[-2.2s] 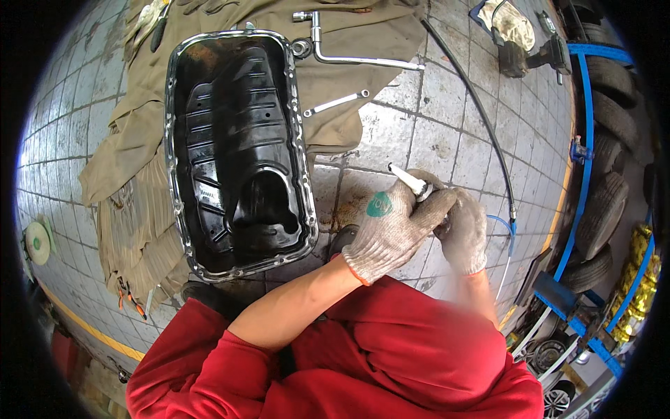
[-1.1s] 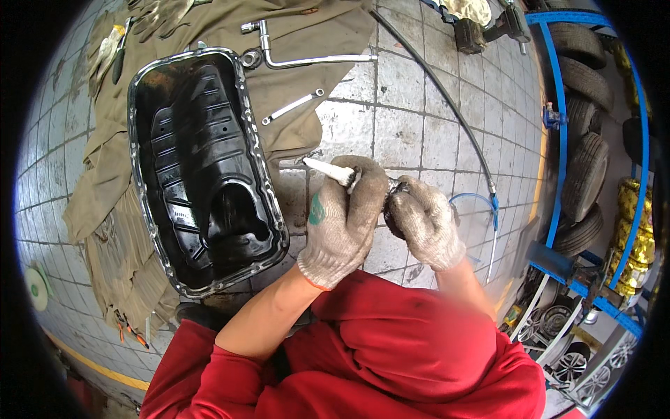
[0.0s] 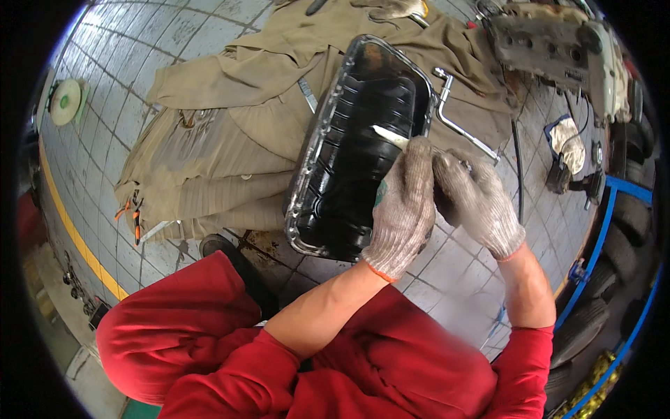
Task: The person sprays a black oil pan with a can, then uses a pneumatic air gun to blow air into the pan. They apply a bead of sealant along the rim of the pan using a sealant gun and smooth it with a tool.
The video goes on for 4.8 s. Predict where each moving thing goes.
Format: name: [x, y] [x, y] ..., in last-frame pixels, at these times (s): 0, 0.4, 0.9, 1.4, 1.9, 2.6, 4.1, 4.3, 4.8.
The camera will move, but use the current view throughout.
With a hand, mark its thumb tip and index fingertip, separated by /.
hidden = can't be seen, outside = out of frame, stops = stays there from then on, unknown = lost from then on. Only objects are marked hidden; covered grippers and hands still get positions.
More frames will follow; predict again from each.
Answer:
sealant tube with white nozzle: [427, 155] [405, 132] [389, 126] [385, 123] [384, 122] [382, 124] [378, 131] stops
left hand: [421, 149]/[431, 155] [385, 119]/[406, 134] [373, 108]/[401, 127] [373, 107]/[399, 117] [371, 107]/[398, 116] [368, 112]/[394, 115] [381, 126]/[392, 131] [369, 123]/[373, 120] [369, 126]/[391, 129]
right hand: [435, 178]/[434, 159] [411, 149]/[408, 139] [397, 133]/[392, 128] [394, 130]/[389, 125] [392, 128]/[387, 125] [390, 135]/[390, 126] [385, 141]/[382, 131] stops

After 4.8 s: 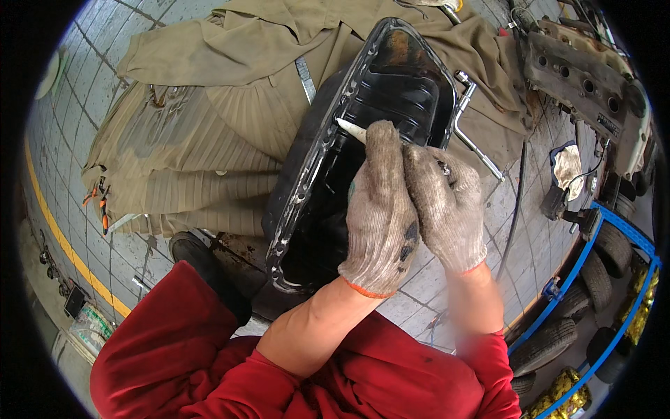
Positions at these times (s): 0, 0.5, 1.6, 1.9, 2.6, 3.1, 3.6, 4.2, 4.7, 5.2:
sealant tube with white nozzle: [396, 150] [393, 155] [390, 161] [390, 161] [390, 163] [384, 161] [391, 165] [389, 171] [383, 175] [382, 175]
left hand: [387, 140]/[412, 144] [392, 153]/[398, 145] [383, 162]/[397, 150] [407, 187]/[373, 147] [394, 169]/[383, 148] [384, 158]/[395, 153] [398, 178]/[387, 154] [385, 169]/[403, 166] [393, 174]/[402, 168] [392, 179]/[394, 168]
right hand: [405, 169]/[401, 152] [402, 178]/[398, 159] [398, 180]/[393, 163] [397, 182]/[393, 164] [395, 183]/[391, 170] [391, 183]/[386, 168] [396, 189]/[392, 171] [392, 195]/[389, 178] [389, 197]/[389, 182] [386, 199]/[388, 183]

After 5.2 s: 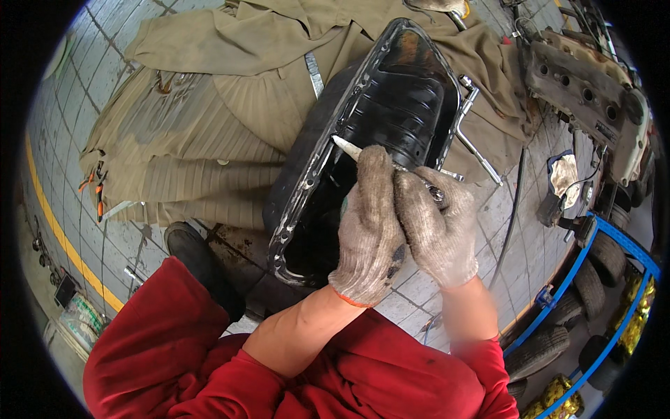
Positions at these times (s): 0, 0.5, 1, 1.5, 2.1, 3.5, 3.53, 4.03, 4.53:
sealant tube with white nozzle: [388, 169] [392, 166] [388, 171] [386, 177] [384, 180] [380, 190] [379, 190] [377, 194] [377, 196]
left hand: [398, 173]/[399, 164] [404, 178]/[398, 163] [406, 184]/[393, 165] [408, 192]/[388, 167] [411, 203]/[384, 170] [394, 231]/[365, 181] [393, 232]/[365, 183] [394, 223]/[370, 180] [387, 226]/[367, 191]
right hand: [393, 191]/[394, 176] [393, 192]/[394, 175] [391, 192]/[396, 179] [387, 204]/[394, 184] [385, 201]/[391, 196] [377, 213]/[390, 214] [376, 214]/[390, 214] [377, 218]/[388, 215] [375, 222]/[386, 213]

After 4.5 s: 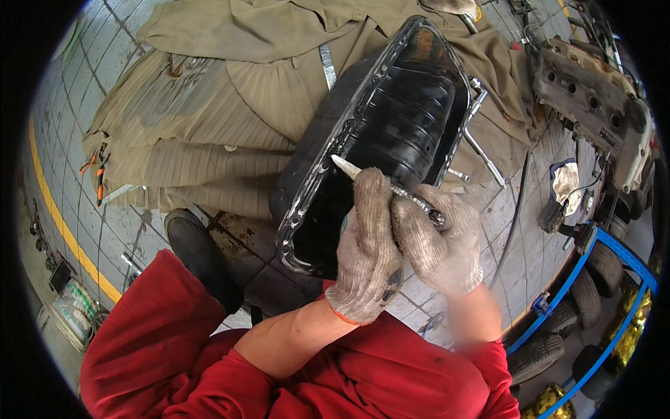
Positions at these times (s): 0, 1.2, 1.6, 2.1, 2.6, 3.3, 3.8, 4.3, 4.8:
sealant tube with white nozzle: [388, 188] [387, 197] [382, 200] [381, 201] [375, 205] [386, 203] [383, 211] [377, 213] [375, 216]
left hand: [395, 219]/[378, 182] [392, 211]/[390, 191] [378, 202]/[394, 210] [390, 211]/[385, 210] [367, 214]/[377, 207] [370, 203]/[391, 203] [370, 213]/[377, 213] [346, 206]/[378, 216] [345, 211]/[378, 215]
right hand: [387, 211]/[398, 204] [385, 223]/[393, 222] [380, 223]/[393, 229] [378, 222]/[395, 231] [375, 230]/[392, 235] [380, 227]/[395, 229] [378, 235]/[394, 237] [370, 242]/[390, 238] [367, 245]/[391, 240]

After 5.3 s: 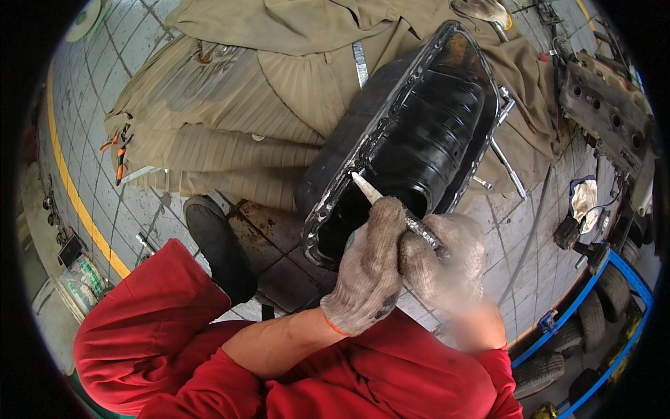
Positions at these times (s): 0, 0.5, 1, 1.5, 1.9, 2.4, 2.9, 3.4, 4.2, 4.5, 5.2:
sealant tube with white nozzle: [402, 217] [397, 221] [395, 225] [395, 228] [395, 230] [394, 231] [394, 235] [393, 239] [390, 242] [390, 243] [389, 253]
left hand: [375, 212]/[401, 214] [387, 226]/[394, 217] [386, 232]/[391, 223] [384, 236]/[391, 224] [358, 226]/[390, 228] [363, 226]/[395, 230] [361, 229]/[396, 233] [358, 235]/[396, 239] [344, 234]/[384, 240] [344, 235]/[384, 241] [353, 246]/[387, 250]
right hand: [393, 243]/[416, 245] [387, 250]/[412, 248] [383, 260]/[406, 246] [383, 263]/[404, 248] [384, 267]/[399, 239] [383, 268]/[393, 239] [385, 270]/[393, 236] [383, 273]/[395, 250] [381, 282]/[386, 246] [382, 282]/[385, 247] [382, 285]/[388, 260]

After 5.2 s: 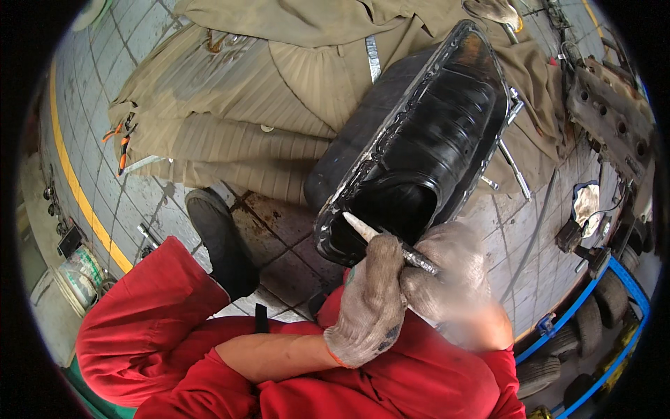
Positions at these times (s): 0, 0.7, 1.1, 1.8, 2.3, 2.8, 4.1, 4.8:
sealant tube with white nozzle: [399, 249] [332, 211] [306, 213] [177, 144] [295, 15] [285, 21] [347, 348] [397, 324]
left hand: [363, 241]/[395, 247] [319, 226]/[307, 197] [327, 342]/[306, 248] [210, 183]/[226, 116] [291, 5]/[343, 9] [306, 59]/[343, 21] [359, 356]/[376, 322] [399, 355]/[424, 331]
right hand: [392, 281]/[398, 256] [393, 310]/[394, 251] [333, 246]/[348, 227] [207, 238]/[236, 205] [375, 378]/[395, 376] [300, 380]/[313, 384] [419, 358]/[427, 343] [400, 330]/[411, 317]

